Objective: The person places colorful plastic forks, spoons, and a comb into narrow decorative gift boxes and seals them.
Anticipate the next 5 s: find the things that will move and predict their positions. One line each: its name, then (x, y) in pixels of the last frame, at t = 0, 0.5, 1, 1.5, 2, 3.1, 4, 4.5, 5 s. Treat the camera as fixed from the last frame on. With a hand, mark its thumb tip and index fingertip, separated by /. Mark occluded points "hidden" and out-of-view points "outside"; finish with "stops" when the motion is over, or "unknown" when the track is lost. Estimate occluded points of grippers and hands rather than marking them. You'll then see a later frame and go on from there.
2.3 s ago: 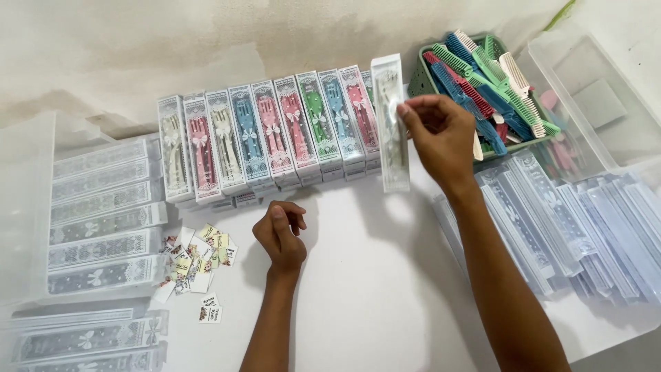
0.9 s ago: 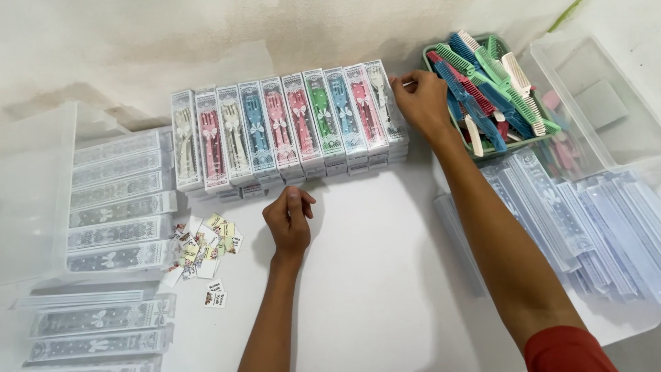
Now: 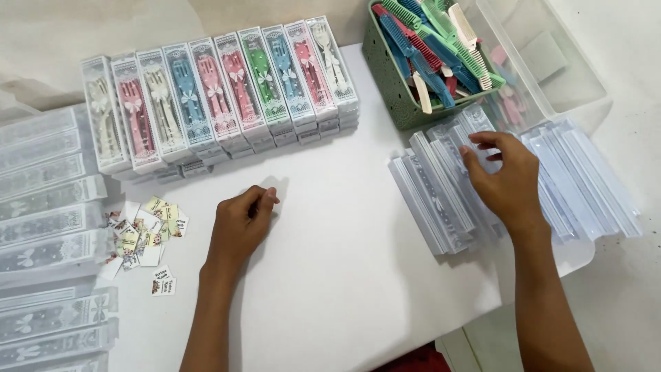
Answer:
bunch of empty clear gift boxes: (446, 186) (438, 198) (430, 209) (427, 207) (425, 208) (298, 240) (290, 236) stops
clear gift box with bow print: hidden hidden hidden hidden hidden (343, 223) (349, 218) (312, 195) (300, 202)
left hand: (274, 195)/(274, 206) (373, 219)/(353, 204) (388, 217)/(356, 193) (385, 210)/(354, 186) (388, 211)/(356, 187) (257, 234)/(221, 234) (277, 176)/(270, 182) (278, 136)/(276, 133) (260, 140)/(267, 128)
right hand: (460, 150)/(470, 138) (440, 165)/(475, 132) (426, 166)/(477, 137) (413, 168)/(466, 142) (407, 171)/(460, 147) (306, 217)/(348, 180) (339, 164)/(352, 165) (288, 140)/(280, 117) (273, 151)/(265, 135)

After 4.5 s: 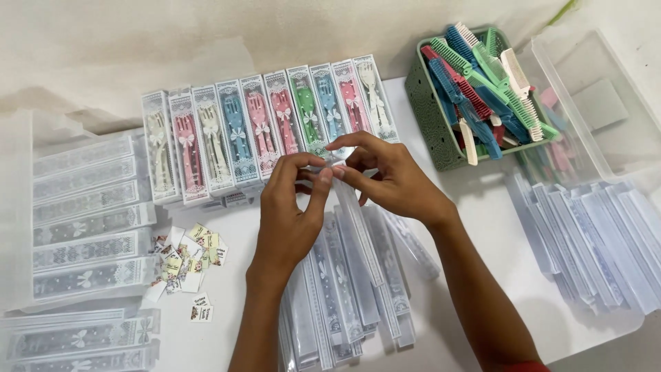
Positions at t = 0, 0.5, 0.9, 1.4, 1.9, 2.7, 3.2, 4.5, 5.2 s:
clear gift box with bow print: (356, 232) (343, 236) (342, 232) (333, 250) (303, 259) (301, 257) (303, 260) (361, 261) (325, 263)
left hand: (327, 172)/(324, 167) (307, 172)/(315, 160) (309, 173)/(311, 168) (310, 178)/(308, 171) (312, 182)/(308, 177) (300, 174)/(297, 169) (301, 177)/(300, 170) (316, 181)/(326, 173) (306, 197)/(302, 186)
right hand: (336, 175)/(329, 149) (318, 182)/(311, 165) (317, 182)/(317, 164) (319, 191)/(317, 172) (317, 194)/(326, 177) (327, 185)/(332, 177) (325, 190)/(325, 178) (335, 178)/(333, 169) (311, 196)/(308, 184)

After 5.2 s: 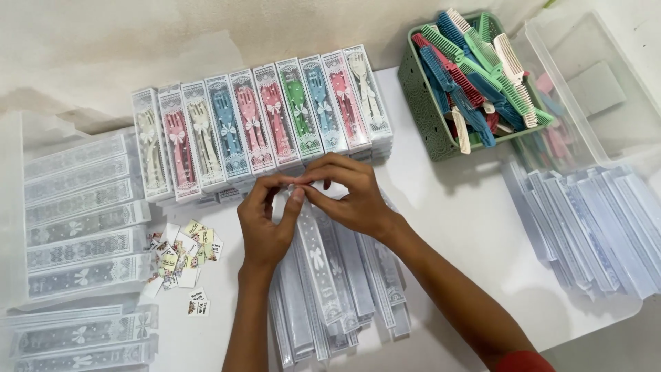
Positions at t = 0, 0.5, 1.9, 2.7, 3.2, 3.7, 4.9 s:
clear gift box with bow print: (318, 258) (301, 272) (286, 265) (287, 266) (293, 269) (291, 265) (288, 262)
blue plastic comb: (460, 98) (460, 98) (449, 43) (343, 135) (316, 147) (292, 183) (287, 215)
left hand: (298, 193)/(294, 182) (286, 201)/(286, 200) (273, 197)/(276, 196) (273, 197)/(275, 198) (286, 200)/(288, 200) (286, 197)/(287, 198) (280, 192)/(282, 195)
right hand: (302, 192)/(299, 179) (316, 190)/(316, 183) (457, 51)/(457, 47) (344, 125)/(361, 94) (324, 136)/(348, 96) (294, 165)/(296, 124) (290, 182)/(287, 158)

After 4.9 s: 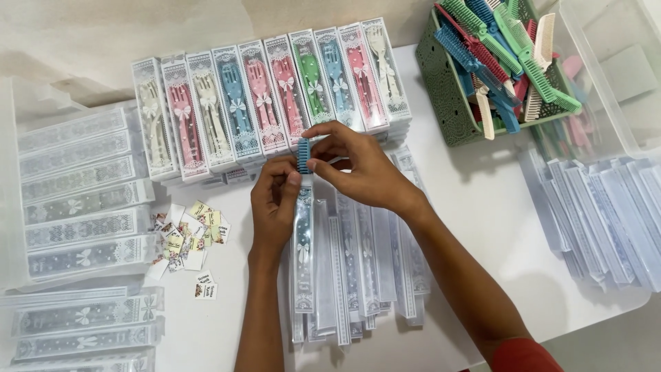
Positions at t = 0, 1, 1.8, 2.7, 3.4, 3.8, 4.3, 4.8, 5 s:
clear gift box with bow print: (304, 248) (302, 239) (300, 228) (302, 231) (317, 241) (319, 176) (193, 57) (196, 47) (197, 44)
blue plastic comb: (304, 198) (302, 233) (300, 228) (302, 231) (317, 241) (319, 176) (195, 57) (199, 45) (200, 43)
left hand: (297, 174)/(298, 177) (292, 168)/(293, 169) (288, 180)/(292, 166) (285, 174)/(280, 158) (302, 175)/(303, 166) (317, 192)/(314, 162) (202, 79)/(206, 57) (188, 67)/(211, 45) (196, 64)/(213, 45)
right hand: (309, 163)/(306, 137) (300, 176)/(308, 182) (300, 179)/(302, 159) (303, 176)/(300, 163) (321, 180)/(318, 165) (381, 140)/(379, 134) (453, 144)/(453, 147) (446, 148)/(447, 149) (441, 150)/(441, 150)

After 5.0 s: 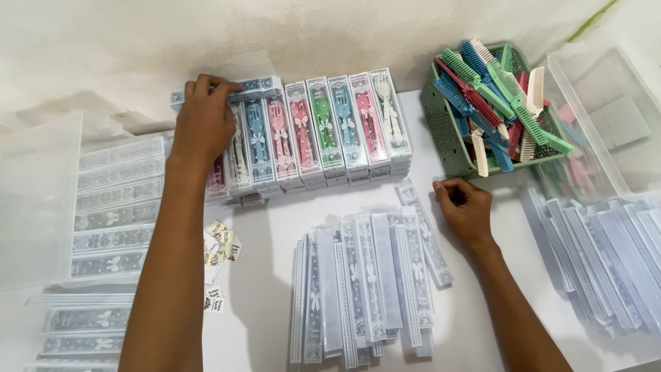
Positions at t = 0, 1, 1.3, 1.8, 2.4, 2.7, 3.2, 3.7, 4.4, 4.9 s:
clear gift box with bow print: (423, 234) (437, 224) (369, 241) (330, 252) (327, 255) (319, 275) (331, 262) (329, 259) (286, 267) (294, 268)
left hand: (223, 107)/(238, 92) (326, 207)/(327, 202) (322, 194)/(326, 186) (305, 194)/(311, 189) (303, 196)/(296, 194) (302, 193)/(299, 191) (301, 187)/(308, 177) (309, 189)/(308, 185) (272, 203)/(273, 201) (282, 208)/(282, 206)
right hand: (437, 186)/(438, 186) (404, 189)/(416, 172) (343, 201)/(343, 183) (315, 204)/(320, 188) (320, 203)/(321, 195) (323, 201)/(324, 195) (324, 198)/(323, 187) (322, 193)/(322, 183) (453, 97)/(455, 95) (511, 94)/(521, 77)

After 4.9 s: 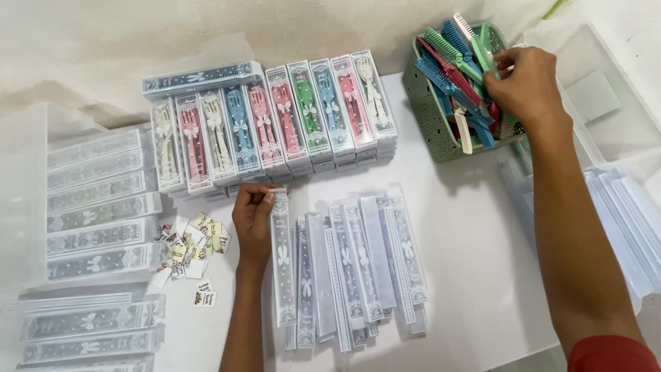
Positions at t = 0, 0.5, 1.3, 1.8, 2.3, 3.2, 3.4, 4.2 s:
clear gift box with bow print: (283, 256) (292, 249) (294, 251) (300, 253) (303, 252) (302, 250) (301, 251) (284, 251)
green plastic comb: (493, 70) (490, 38) (344, 114) (327, 129) (318, 130) (299, 241) (298, 246) (280, 251)
left hand: (269, 196)/(268, 194) (277, 186)/(276, 185) (285, 189)/(286, 187) (292, 193)/(291, 191) (295, 194)/(296, 191) (297, 194)/(298, 191) (296, 193)/(296, 191) (276, 189)/(278, 189)
right hand: (489, 74)/(498, 58) (491, 25)/(482, 13) (352, 121)/(370, 87) (342, 117)/(367, 86) (332, 123)/(362, 84) (307, 179)/(310, 180) (308, 179)/(316, 192) (334, 160)/(347, 158)

